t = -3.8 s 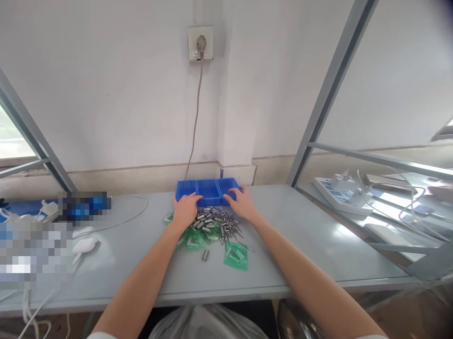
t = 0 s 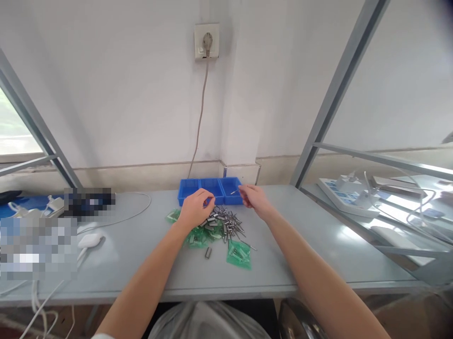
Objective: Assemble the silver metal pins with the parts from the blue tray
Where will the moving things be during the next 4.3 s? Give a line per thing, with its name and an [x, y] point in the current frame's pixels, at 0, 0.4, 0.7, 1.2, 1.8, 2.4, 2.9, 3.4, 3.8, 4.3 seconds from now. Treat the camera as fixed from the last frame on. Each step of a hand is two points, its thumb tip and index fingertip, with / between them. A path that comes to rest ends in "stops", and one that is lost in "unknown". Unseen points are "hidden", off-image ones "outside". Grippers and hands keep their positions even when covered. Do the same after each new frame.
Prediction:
short silver metal cylinder: [208, 252] [208, 252] [208, 252] [208, 252] [208, 252] [208, 252] [210, 249] [209, 227] [214, 210] hidden
green bag of metal parts: [174, 217] [174, 217] [174, 217] [174, 217] [174, 217] [174, 217] [174, 217] [174, 217] [179, 215] [183, 214]
left hand: [212, 200]/[214, 201] [208, 195]/[210, 197] [152, 177]/[150, 177] [134, 193]/[124, 195] [175, 184]/[176, 186] [186, 230]/[176, 230] [183, 233]/[177, 235] [189, 206]/[189, 209] [179, 221]/[174, 213] [184, 220]/[182, 214]
right hand: [237, 186]/[241, 192] [235, 188]/[235, 195] [231, 189]/[232, 195] [229, 190]/[229, 195] [199, 242]/[195, 231] [209, 262]/[216, 247] [213, 257]/[214, 252] [205, 230]/[208, 233] [209, 208]/[211, 212] [208, 212]/[208, 214]

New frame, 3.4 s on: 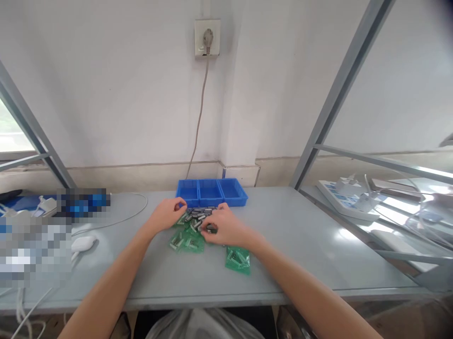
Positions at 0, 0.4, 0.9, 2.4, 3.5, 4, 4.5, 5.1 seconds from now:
short silver metal cylinder: [207, 230] [213, 212] hidden hidden hidden hidden hidden hidden
green bag of metal parts: [180, 219] [175, 218] [180, 218] [195, 197] stops
left hand: [187, 207]/[186, 210] [176, 223]/[172, 214] [181, 222]/[179, 215] [195, 200]/[191, 207] [191, 197]/[199, 191] [196, 199]/[193, 184] [196, 200]/[194, 187] [197, 201]/[195, 188]
right hand: [203, 233]/[206, 236] [208, 210]/[209, 214] [206, 214]/[206, 216] [199, 203]/[200, 208] [201, 195]/[201, 197] [199, 199]/[200, 199] stops

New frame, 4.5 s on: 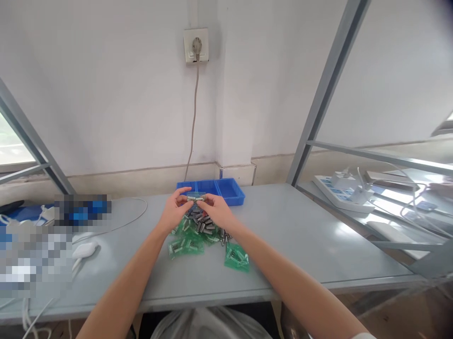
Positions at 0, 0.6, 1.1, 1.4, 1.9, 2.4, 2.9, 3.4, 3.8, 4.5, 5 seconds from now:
green bag of metal parts: [195, 198] [194, 198] [195, 199] [203, 198] [195, 200] [195, 197] [196, 198] [197, 207] [195, 215] [184, 193] [184, 193]
left hand: [193, 202]/[191, 190] [194, 203]/[192, 191] [193, 205]/[193, 193] [188, 196]/[191, 192] [191, 201]/[188, 191] [194, 205]/[190, 210] [195, 205]/[190, 210] [196, 210]/[188, 215] [167, 187]/[175, 198] [178, 200]/[175, 195] [185, 207]/[182, 202]
right hand: [197, 202]/[199, 206] [197, 202]/[196, 204] [209, 189]/[201, 196] [213, 187]/[209, 200] [199, 199]/[199, 193] [197, 202]/[198, 203] [197, 203]/[198, 203] [197, 201]/[199, 204] [196, 203]/[197, 204] [194, 219]/[193, 216] [199, 216]/[194, 215]

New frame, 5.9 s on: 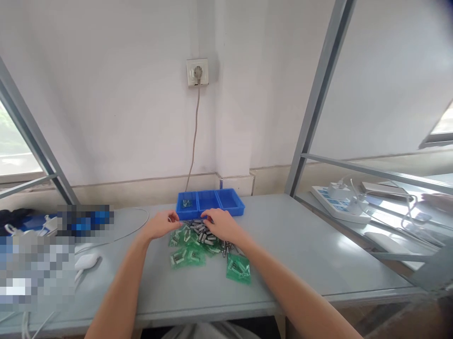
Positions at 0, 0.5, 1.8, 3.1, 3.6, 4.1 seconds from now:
green bag of metal parts: [181, 236] [183, 233] [192, 220] [194, 209] stops
left hand: [182, 223]/[178, 223] [182, 242]/[183, 231] [195, 215]/[191, 213] [194, 212]/[189, 218] stops
right hand: [206, 219]/[201, 218] [205, 221]/[201, 218] [197, 219]/[197, 224] [198, 216]/[201, 220] stops

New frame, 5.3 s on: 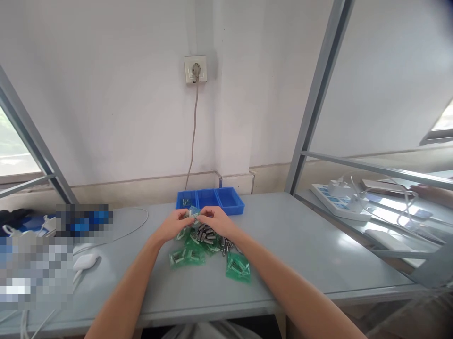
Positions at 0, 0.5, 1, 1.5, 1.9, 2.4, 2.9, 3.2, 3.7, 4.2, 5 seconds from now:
green bag of metal parts: [193, 214] [194, 214] [196, 225] [196, 236] [185, 203] stops
green bag of metal parts: [182, 234] [182, 234] [182, 234] [182, 234] [182, 234] [181, 233] [181, 228] [177, 218] [186, 213] [191, 207] [194, 209]
left hand: [196, 219]/[188, 225] [195, 217]/[189, 223] [196, 230]/[188, 233] [190, 210]/[184, 220] [179, 203]/[177, 212] [188, 226]/[179, 227] [185, 237]/[181, 225] [185, 225]/[183, 215] [197, 219]/[191, 212] [192, 213]/[192, 218] [195, 215]/[191, 220]
right hand: [197, 217]/[200, 222] [198, 211]/[198, 214] [196, 217]/[197, 220] [196, 226]/[197, 231] [198, 208]/[195, 206] [197, 214]/[195, 214] [196, 216]/[193, 215] [196, 216]/[193, 215] [193, 225]/[196, 230] [196, 214]/[198, 218] [195, 216]/[198, 220]

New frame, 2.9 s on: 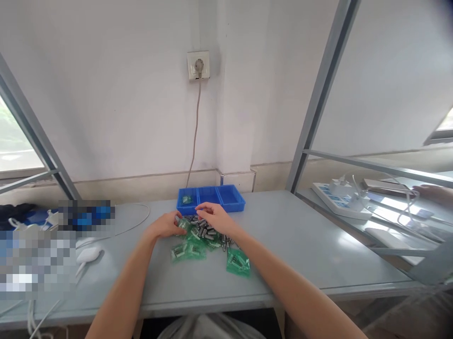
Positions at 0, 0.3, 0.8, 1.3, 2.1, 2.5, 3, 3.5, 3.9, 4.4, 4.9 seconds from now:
green bag of metal parts: [183, 223] [179, 213] [188, 208] [193, 203] [196, 204] [196, 203] [197, 204] [198, 205] [196, 204] stops
left hand: [186, 233]/[183, 221] [187, 221]/[184, 212] [198, 215]/[193, 208] [193, 209]/[193, 214] [196, 211]/[193, 216] [196, 211]/[195, 214] [196, 212]/[191, 217] [197, 211]/[195, 214] [196, 210]/[194, 213] stops
right hand: [197, 212]/[195, 212] [197, 212]/[195, 211] [194, 221]/[197, 225] [198, 210]/[200, 214] [197, 212]/[199, 216] [196, 213]/[198, 216] [198, 212]/[203, 218] [199, 212]/[201, 217] [197, 212]/[198, 216] [198, 211]/[196, 207] [198, 211]/[197, 215]

